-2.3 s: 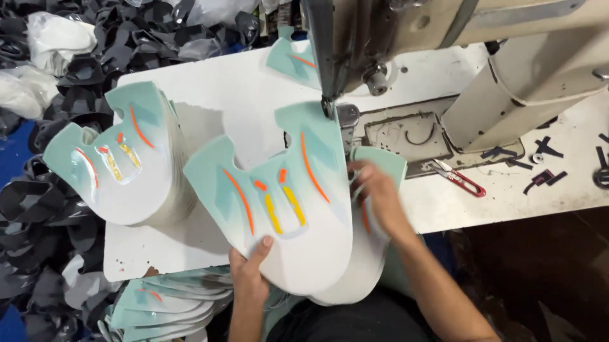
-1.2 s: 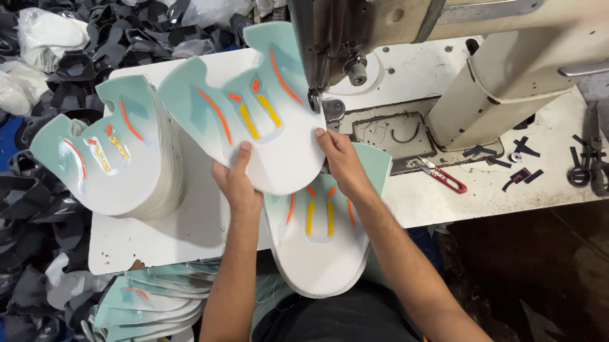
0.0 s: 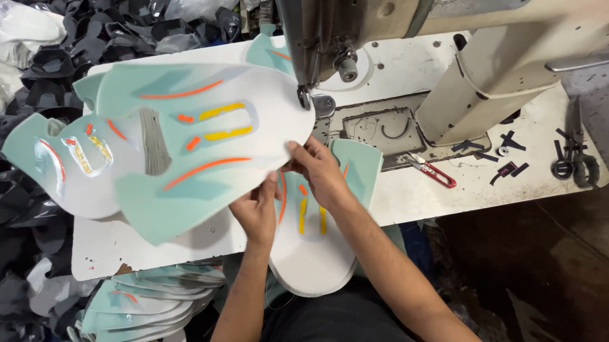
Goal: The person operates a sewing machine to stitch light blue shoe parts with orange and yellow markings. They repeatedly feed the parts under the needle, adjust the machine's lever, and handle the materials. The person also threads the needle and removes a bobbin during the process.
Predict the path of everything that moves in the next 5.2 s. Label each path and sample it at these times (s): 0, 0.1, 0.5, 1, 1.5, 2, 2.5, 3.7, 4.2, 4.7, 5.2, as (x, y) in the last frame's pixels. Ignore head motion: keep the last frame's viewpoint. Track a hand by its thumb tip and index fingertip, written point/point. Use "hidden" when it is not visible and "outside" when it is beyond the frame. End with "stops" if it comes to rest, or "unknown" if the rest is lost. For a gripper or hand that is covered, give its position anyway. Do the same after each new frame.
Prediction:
mint and white shoe upper: (225, 123) (232, 131) (259, 149) (258, 122) (257, 97) (251, 82) (255, 72) (271, 85) stops
mint and white shoe upper: (313, 216) (313, 216) (313, 216) (313, 216) (313, 216) (313, 216) (313, 216) (306, 239) (271, 223) (270, 195) (270, 205)
metal sewing machine lever: (573, 65) (573, 65) (573, 65) (573, 65) (573, 65) (573, 65) (549, 89) (569, 65) (569, 65) (569, 65) (556, 68)
left hand: (265, 173)/(261, 169) (251, 188)/(252, 178) (275, 237)/(256, 201) (291, 194)/(269, 172) (291, 152)/(268, 135) (287, 113)/(265, 97) (280, 98)/(263, 86) (290, 287)/(286, 258) (281, 286)/(260, 250) (273, 246)/(261, 223) (275, 253)/(258, 227)
right hand: (295, 141)/(287, 141) (300, 139)/(290, 137) (318, 129)/(307, 135) (318, 127)/(307, 136) (319, 137)/(315, 148) (331, 124)/(326, 130) (502, 101)/(537, 81) (365, 184)/(374, 170) (311, 132)/(302, 145) (465, 86)/(469, 63) (488, 88)/(517, 57)

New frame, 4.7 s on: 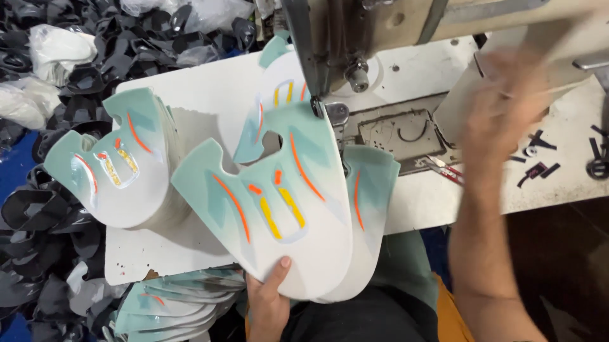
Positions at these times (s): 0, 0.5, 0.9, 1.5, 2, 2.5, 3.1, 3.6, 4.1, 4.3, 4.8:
mint and white shoe upper: (281, 213) (281, 222) (282, 216) (276, 203) (267, 160) (261, 125) (242, 119) (257, 149) (269, 150) (269, 139) (265, 114)
metal sewing machine lever: (592, 64) (575, 72) (599, 70) stops
left hand: (286, 261)/(273, 237) (288, 268)/(271, 241) (292, 265)/(279, 239) (263, 238)/(254, 216) (254, 194)/(240, 173) (251, 156)/(233, 141) (254, 163)/(240, 147) (265, 206)/(272, 190) (306, 232)/(284, 205) (307, 214)/(285, 190) (302, 167)/(278, 146)
right hand: (478, 94)/(480, 71) (502, 93)/(533, 62) (338, 77)/(332, 66) (334, 178)/(324, 186) (329, 144)/(317, 156) (329, 136)/(316, 151) (327, 135)/(319, 155) (318, 150)/(309, 148) (327, 140)/(317, 144) stops

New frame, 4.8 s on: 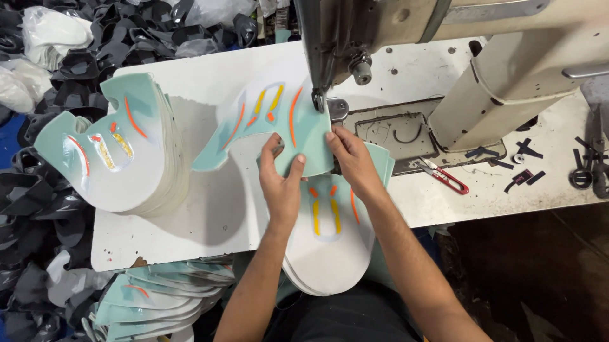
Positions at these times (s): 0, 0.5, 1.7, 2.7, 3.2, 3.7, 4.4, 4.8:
mint and white shoe upper: (267, 101) (272, 86) (282, 42) stops
mint and white shoe upper: (326, 218) (326, 218) (328, 218) (288, 230) (276, 207) (281, 206) (276, 205) (273, 179)
metal sewing machine lever: (585, 73) (585, 73) (585, 73) (585, 73) (585, 73) (573, 86) (571, 70) (571, 70)
left hand: (301, 155)/(279, 134) (295, 116)/(277, 100) (313, 259)/(277, 227) (282, 280)/(269, 250) (271, 250)/(261, 225) (277, 248)/(270, 226) (252, 242)/(252, 228) (254, 214)/(251, 200)
right hand: (327, 134)/(318, 137) (354, 126)/(347, 124) (367, 225)/(389, 192) (330, 137)/(316, 152) (403, 117)/(397, 106) (517, 99)/(548, 75) (341, 92)/(345, 99) (330, 172)/(320, 177)

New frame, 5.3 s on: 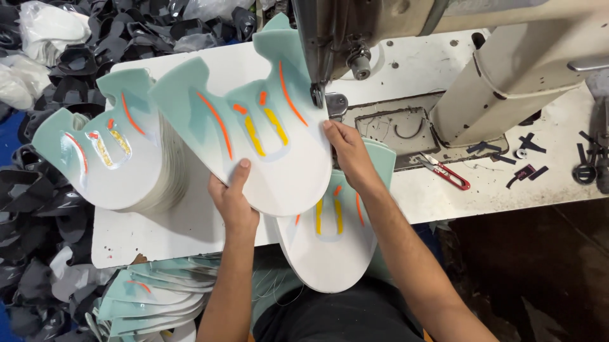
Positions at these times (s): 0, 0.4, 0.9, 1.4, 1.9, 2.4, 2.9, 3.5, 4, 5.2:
mint and white shoe upper: (265, 131) (259, 98) (239, 89) (242, 122) (265, 138) (264, 107) (262, 85) (255, 65) (273, 85) (273, 85)
mint and white shoe upper: (329, 218) (329, 218) (329, 218) (329, 218) (329, 218) (329, 218) (329, 218) (329, 218) (329, 218) (277, 213)
metal sewing machine lever: (589, 65) (589, 65) (589, 65) (589, 65) (589, 65) (589, 65) (589, 65) (578, 70) (576, 64) (576, 64)
left hand: (245, 162)/(234, 145) (243, 128)/(229, 114) (241, 133)/(228, 120) (281, 182)/(278, 170) (297, 221)/(275, 194) (301, 175)/(279, 156) (295, 126)/(274, 113) (288, 91)/(269, 78) (274, 188)/(254, 171) (278, 266)/(272, 236)
right hand: (326, 125)/(314, 136) (325, 123)/(313, 139) (322, 120)/(310, 137) (308, 139)/(298, 140) (323, 124)/(313, 134) (327, 127)/(317, 137) (328, 134)/(321, 149) (537, 78)/(566, 52) (391, 199)/(410, 174) (325, 131)/(313, 142)

